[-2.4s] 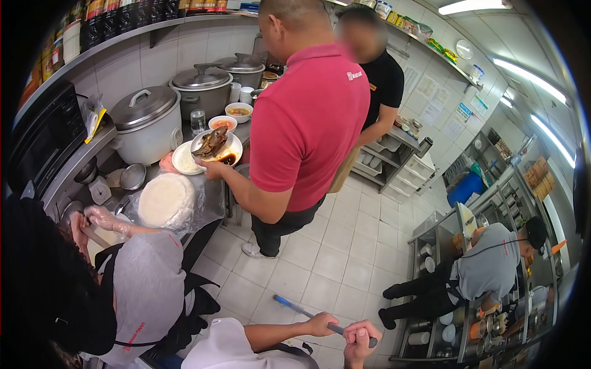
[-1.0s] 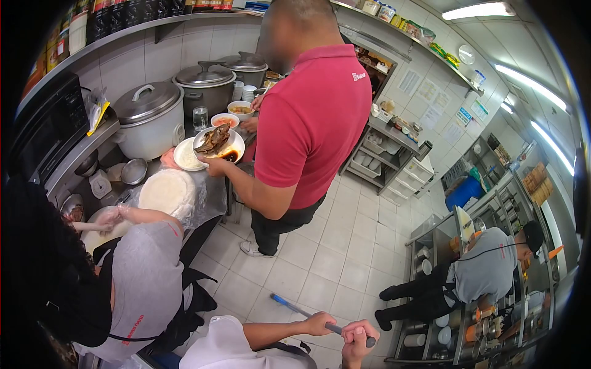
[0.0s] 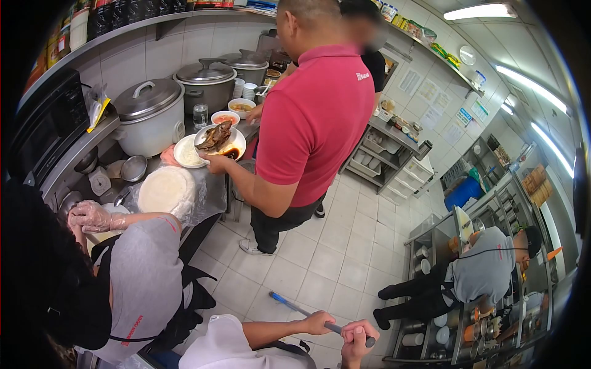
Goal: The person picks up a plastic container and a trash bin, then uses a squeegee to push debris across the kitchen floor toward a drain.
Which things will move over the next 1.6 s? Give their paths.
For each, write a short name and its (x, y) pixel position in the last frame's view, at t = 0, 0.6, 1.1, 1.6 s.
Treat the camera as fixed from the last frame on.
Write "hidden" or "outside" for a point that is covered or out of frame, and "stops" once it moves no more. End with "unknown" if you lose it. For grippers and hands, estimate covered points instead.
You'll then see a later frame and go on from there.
squeegee with grey and blue handle: (305, 313) (309, 313) (309, 312) (317, 312)

